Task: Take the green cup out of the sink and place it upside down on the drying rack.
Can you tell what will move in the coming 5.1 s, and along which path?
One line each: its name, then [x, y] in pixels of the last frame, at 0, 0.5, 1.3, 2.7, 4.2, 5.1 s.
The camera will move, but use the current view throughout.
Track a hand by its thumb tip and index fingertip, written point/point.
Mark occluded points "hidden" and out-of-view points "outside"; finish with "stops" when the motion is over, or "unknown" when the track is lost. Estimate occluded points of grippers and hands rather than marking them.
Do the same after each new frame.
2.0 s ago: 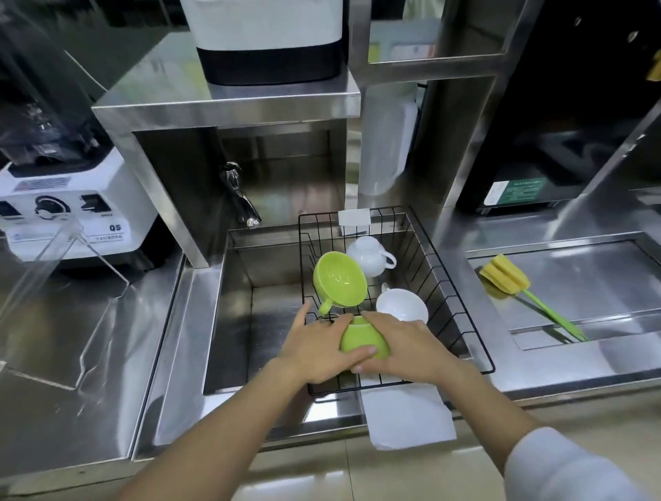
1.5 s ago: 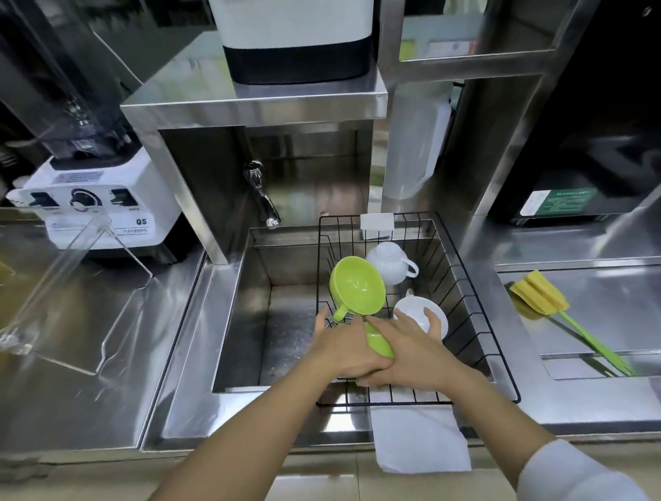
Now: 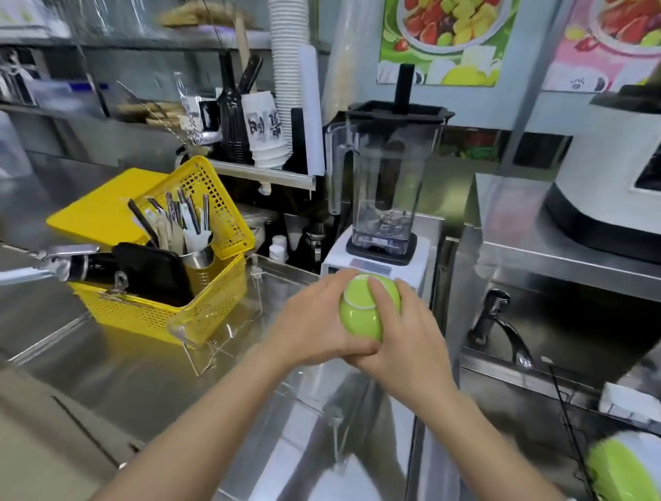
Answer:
green cup: [369, 308] [331, 307] [333, 321] stops
green cup: [623, 473] [623, 473] [623, 473] [640, 486] [316, 265] [245, 289]
left hand: [381, 344]/[369, 272] [325, 337]/[340, 289] [424, 313]/[423, 256] [606, 454]/[605, 438] [328, 269]/[310, 238] [257, 305]/[240, 271]
right hand: [340, 348]/[369, 285] [299, 341]/[338, 293] [409, 337]/[423, 280] outside [301, 311]/[313, 222] [242, 326]/[234, 263]

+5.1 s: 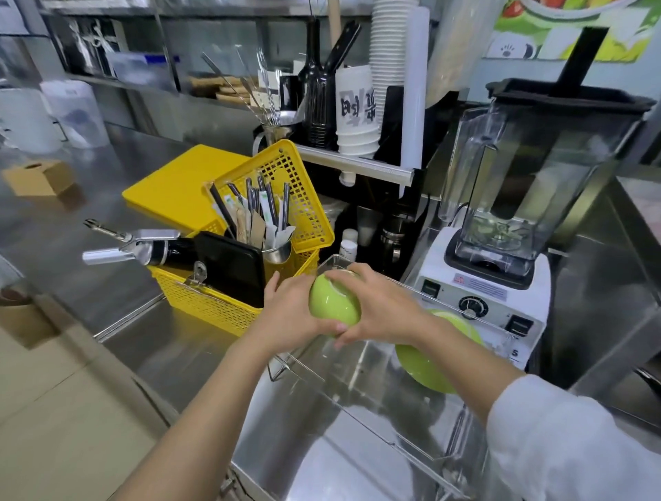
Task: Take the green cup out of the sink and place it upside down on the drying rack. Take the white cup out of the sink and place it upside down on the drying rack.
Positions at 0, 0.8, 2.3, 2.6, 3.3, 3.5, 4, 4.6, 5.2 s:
green cup: [335, 301] [357, 300] hidden hidden [349, 296] stops
white cup with gold handle: hidden hidden outside outside outside [562, 373] [351, 326] [335, 342] [333, 351]
left hand: [352, 324]/[328, 277] [369, 294]/[348, 250] outside outside outside [564, 369]/[540, 306] [357, 315]/[349, 287] [332, 323]/[332, 328] [639, 407]/[579, 357]
right hand: [333, 345]/[324, 269] [365, 306]/[372, 235] outside outside outside [519, 421]/[577, 322] [328, 345]/[360, 304] [316, 353]/[353, 329] [605, 412]/[624, 349]

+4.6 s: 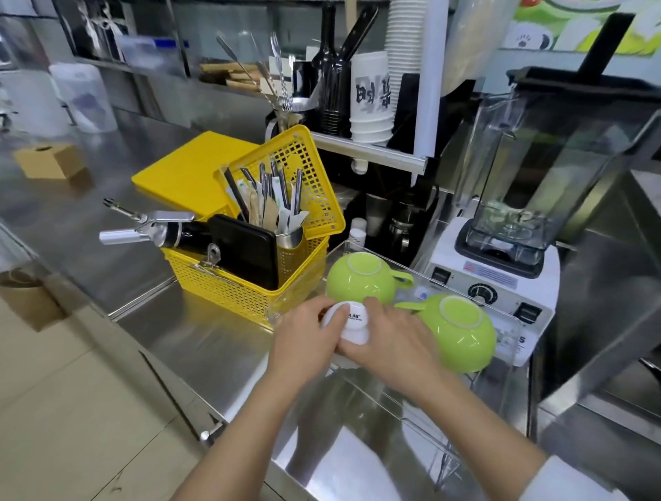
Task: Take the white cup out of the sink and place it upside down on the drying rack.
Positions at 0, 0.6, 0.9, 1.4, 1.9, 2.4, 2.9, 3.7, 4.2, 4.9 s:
plain white cup: outside outside outside outside outside outside [578, 356] [449, 383] [435, 370] [436, 378]
left hand: [347, 304]/[345, 310] [647, 386]/[588, 342] outside outside outside outside [655, 370]/[583, 309] [464, 363]/[442, 336] [467, 394]/[437, 339] [458, 387]/[445, 323]
right hand: [331, 332]/[366, 311] [612, 392]/[632, 335] outside outside outside outside [549, 407]/[587, 331] [422, 430]/[447, 370] [399, 413]/[444, 357] [457, 404]/[469, 405]

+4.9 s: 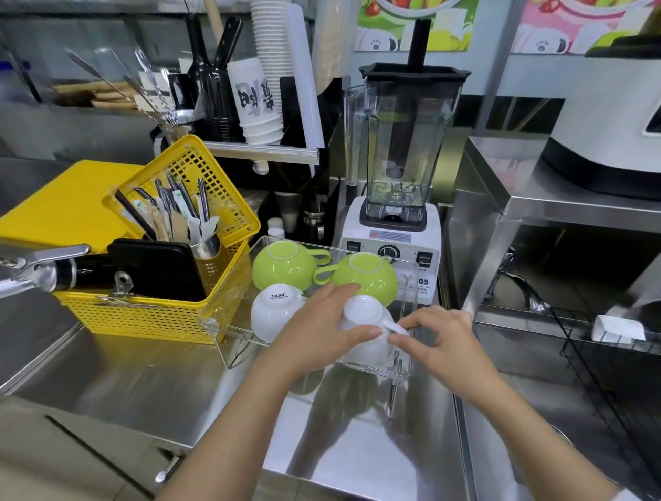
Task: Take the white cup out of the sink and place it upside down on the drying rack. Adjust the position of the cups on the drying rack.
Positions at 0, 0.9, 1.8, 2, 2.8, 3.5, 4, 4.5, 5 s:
green cup: [364, 279] [364, 279] [365, 277] [369, 275] [374, 220] [364, 234] [354, 239] [353, 262] [359, 277]
white cup with gold handle: [278, 312] [277, 309] [294, 311] stops
left hand: [380, 325]/[361, 280] [285, 328]/[264, 282] [337, 292]/[355, 249] [350, 300]/[375, 248] [381, 259]/[360, 184] [349, 192]/[368, 211] [355, 217]/[362, 227] [361, 231]/[334, 248] [360, 257]/[333, 265]
right hand: [382, 339]/[391, 336] [311, 307]/[318, 312] [351, 294]/[373, 267] [353, 294]/[370, 257] [368, 246]/[389, 206] [399, 212]/[377, 212] [377, 240]/[379, 231] [380, 259]/[375, 249] [382, 272]/[377, 263]

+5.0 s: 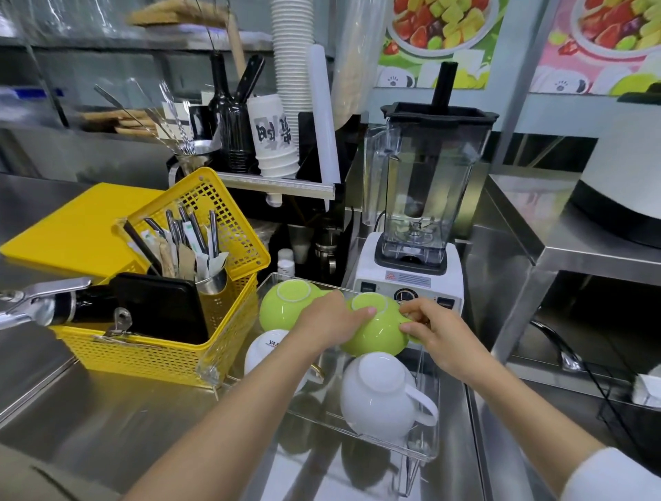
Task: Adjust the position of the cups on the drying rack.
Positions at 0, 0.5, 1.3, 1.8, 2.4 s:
green cup: [289, 305] [289, 305] [304, 306] [287, 301] [283, 303]
left hand: [376, 304]/[346, 309] [373, 310]/[342, 300] [312, 310]/[291, 264] [306, 321]/[294, 277] [295, 322]/[301, 272]
right hand: [400, 322]/[395, 310] [404, 325]/[401, 310] [408, 297]/[403, 290] [333, 305]/[331, 283] [317, 307]/[321, 294]

